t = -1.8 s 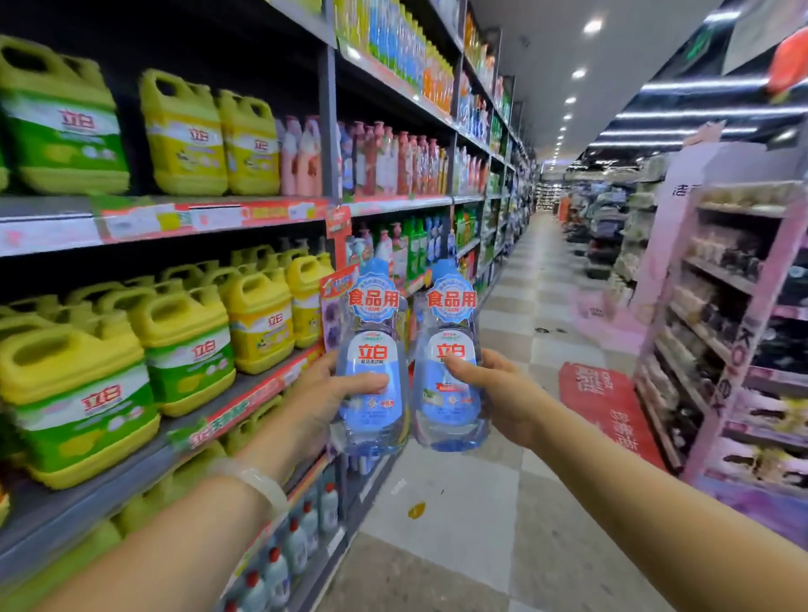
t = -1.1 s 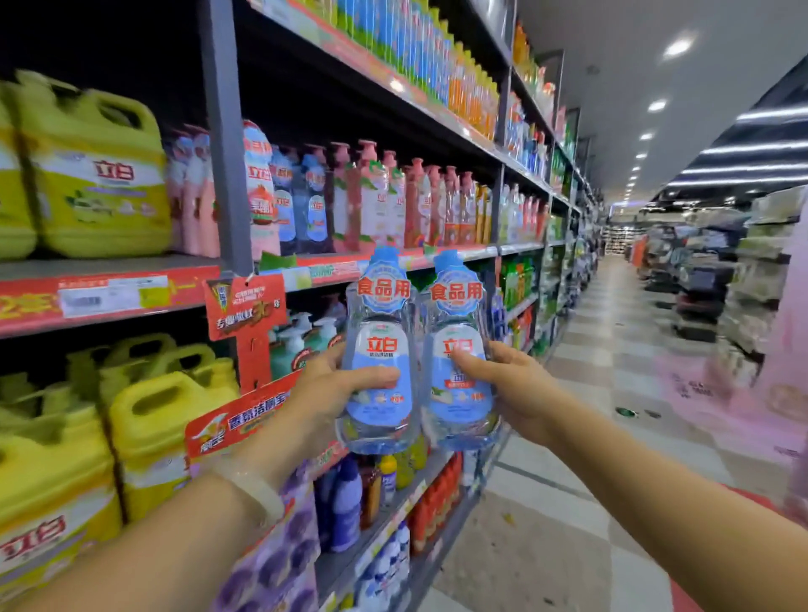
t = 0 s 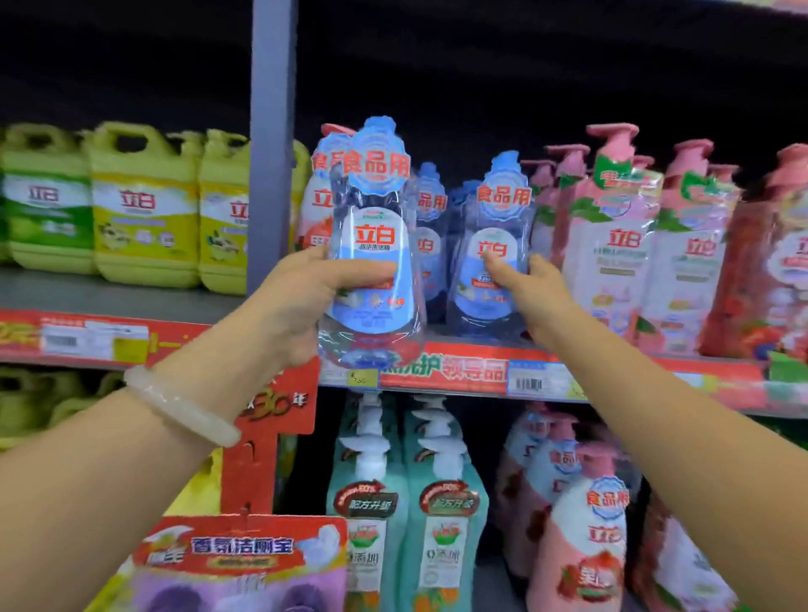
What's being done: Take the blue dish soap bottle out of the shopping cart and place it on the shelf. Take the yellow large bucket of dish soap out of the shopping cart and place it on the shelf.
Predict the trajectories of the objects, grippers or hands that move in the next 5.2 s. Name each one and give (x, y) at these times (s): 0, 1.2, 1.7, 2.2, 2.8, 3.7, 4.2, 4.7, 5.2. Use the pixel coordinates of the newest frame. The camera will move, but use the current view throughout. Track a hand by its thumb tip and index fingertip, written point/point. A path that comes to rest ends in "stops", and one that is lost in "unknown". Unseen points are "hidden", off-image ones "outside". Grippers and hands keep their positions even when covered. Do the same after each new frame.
blue dish soap bottle: (374, 252) (436, 245) (428, 243) (430, 245) stops
blue dish soap bottle: (492, 252) (510, 249) (508, 250) (510, 252) (468, 296) hidden hidden hidden hidden
left hand: (393, 274)/(395, 262) (442, 258)/(414, 242) (444, 305)/(392, 259) (441, 305)/(390, 261) (39, 533)/(15, 433) unknown
right hand: (481, 257)/(481, 263) (489, 291)/(513, 287) (493, 317)/(524, 298) (495, 315)/(532, 301) (64, 534)/(85, 455) unknown

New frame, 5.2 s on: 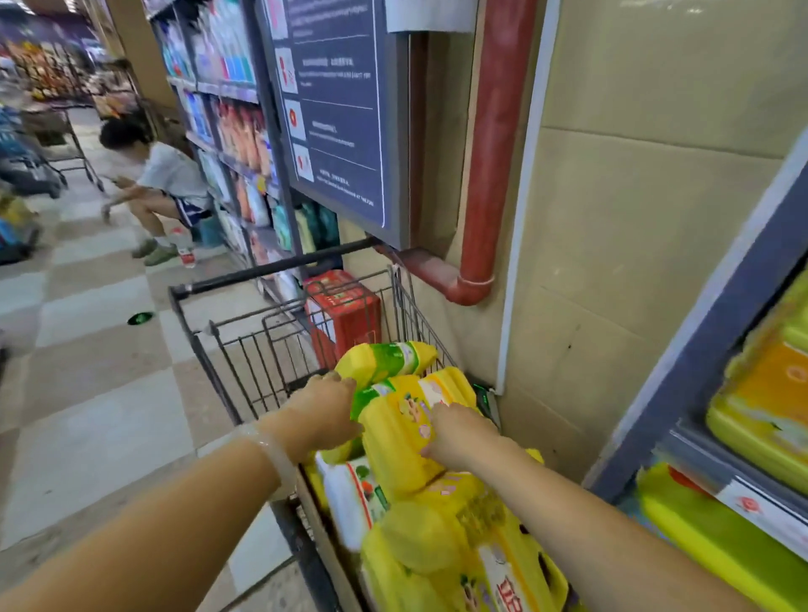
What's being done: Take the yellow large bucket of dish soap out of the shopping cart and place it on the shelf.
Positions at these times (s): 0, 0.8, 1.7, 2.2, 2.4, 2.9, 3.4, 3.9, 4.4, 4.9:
large yellow dish soap jug with orange corner mark: (448, 515) (448, 515) (461, 507) (467, 528) (481, 534) outside hidden hidden hidden hidden
large yellow dish soap jug: (413, 425) (420, 425) (418, 421) (428, 447) (443, 468) (444, 461) stops
left hand: (363, 424)/(350, 379) (423, 415)/(412, 410) (423, 411)/(418, 413) (435, 446)/(452, 400) (440, 457)/(454, 431) outside unknown
right hand: (419, 448)/(433, 412) (439, 433)/(464, 439) (447, 460)/(481, 492) (452, 490)/(493, 512) (481, 523)/(515, 529) unknown

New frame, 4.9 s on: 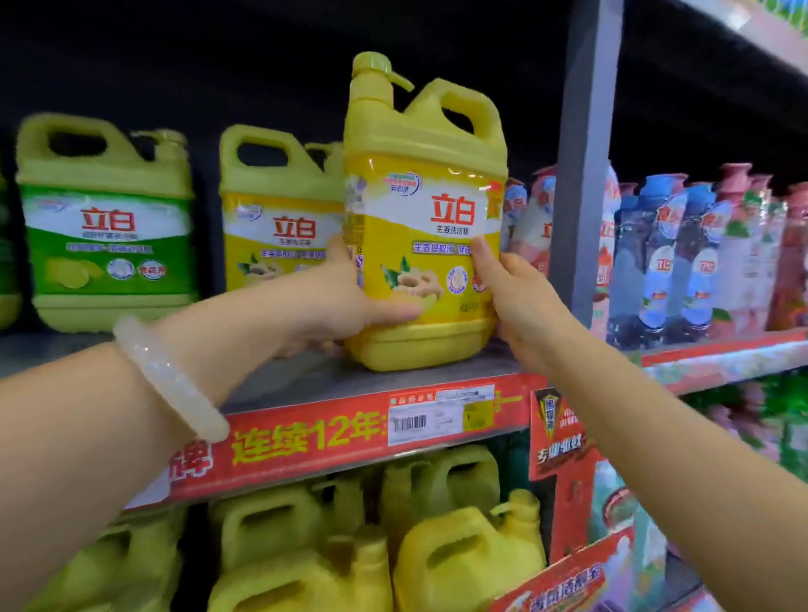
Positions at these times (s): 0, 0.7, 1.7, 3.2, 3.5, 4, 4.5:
large yellow dish soap jug with orange corner mark: (425, 221) (441, 241) (437, 239) hidden hidden hidden hidden
left hand: (439, 304)/(367, 243) (433, 296)/(393, 278) (434, 298)/(375, 273) unknown
right hand: (467, 234)/(459, 253) (462, 254)/(495, 250) (469, 263)/(491, 252) unknown

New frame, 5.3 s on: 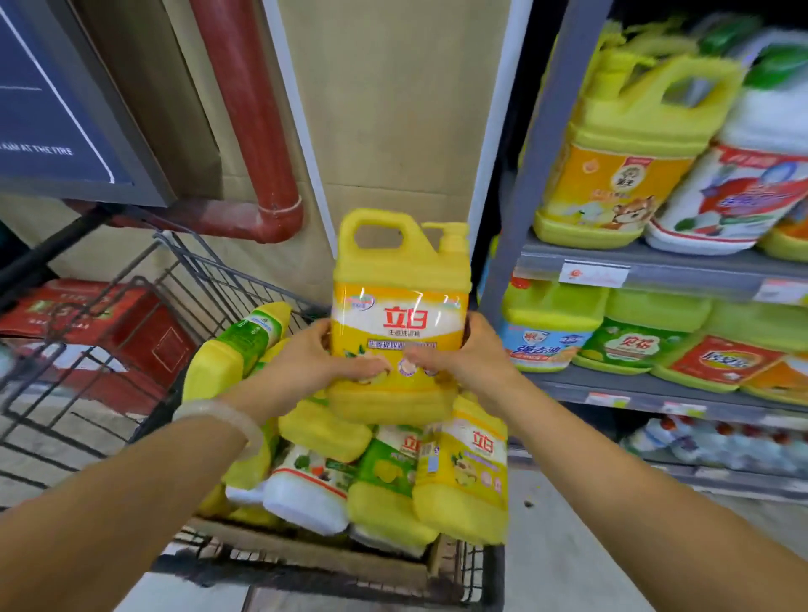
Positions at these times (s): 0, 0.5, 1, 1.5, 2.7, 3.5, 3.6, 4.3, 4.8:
large yellow dish soap jug: (398, 322) outside hidden hidden outside outside stops
left hand: (392, 372)/(363, 332) outside outside unknown
right hand: (404, 353)/(438, 321) outside unknown

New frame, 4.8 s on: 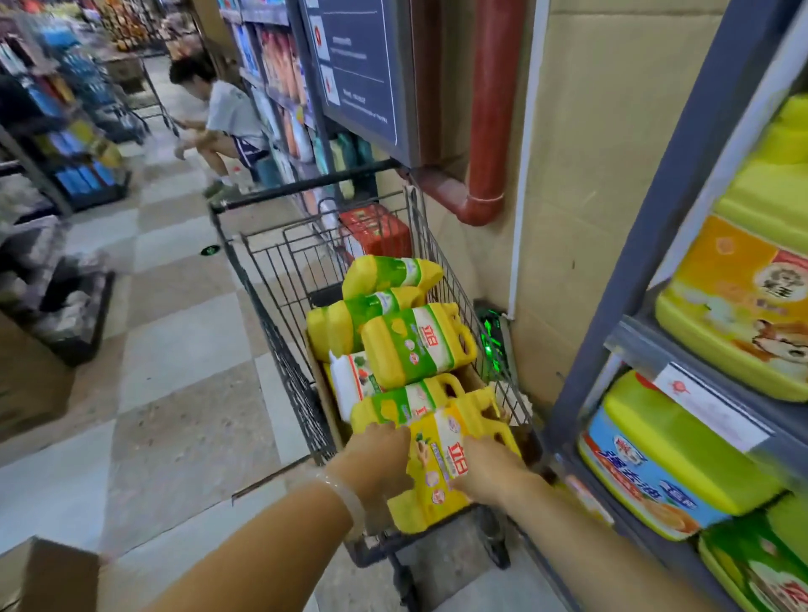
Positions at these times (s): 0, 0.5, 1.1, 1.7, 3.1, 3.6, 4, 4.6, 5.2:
large yellow dish soap jug: (448, 461) (449, 466) (420, 425) (530, 253) hidden hidden hidden hidden hidden
left hand: (412, 477)/(400, 438) (450, 454)/(427, 430) (411, 416)/(406, 408) (487, 293)/(499, 258) unknown
right hand: (447, 477)/(462, 453) (456, 452)/(495, 430) (417, 416)/(439, 434) (526, 299)/(617, 298) unknown

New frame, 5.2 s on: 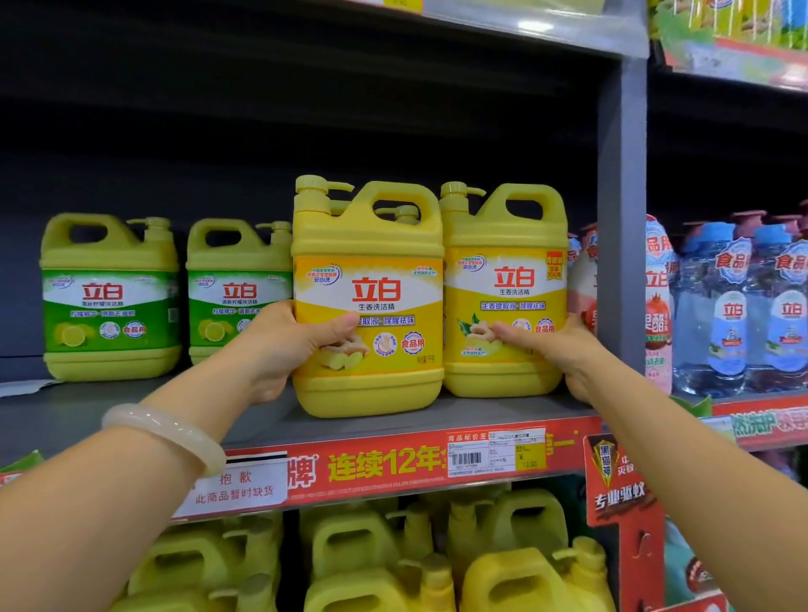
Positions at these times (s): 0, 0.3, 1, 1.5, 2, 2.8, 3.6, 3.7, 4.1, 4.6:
large yellow dish soap jug with orange corner mark: (505, 293) (501, 294) (511, 291) (532, 290) (533, 290) (541, 303) hidden hidden hidden hidden
left hand: (360, 318)/(352, 307) (354, 317)/(346, 306) (348, 321)/(337, 308) (373, 318)/(336, 304) (361, 320)/(337, 307) (193, 436)/(157, 321) unknown
right hand: (491, 321)/(529, 305) (484, 325)/(530, 309) (504, 342)/(528, 335) (516, 351)/(592, 297) (515, 349)/(590, 302) (154, 455)/(192, 368) unknown

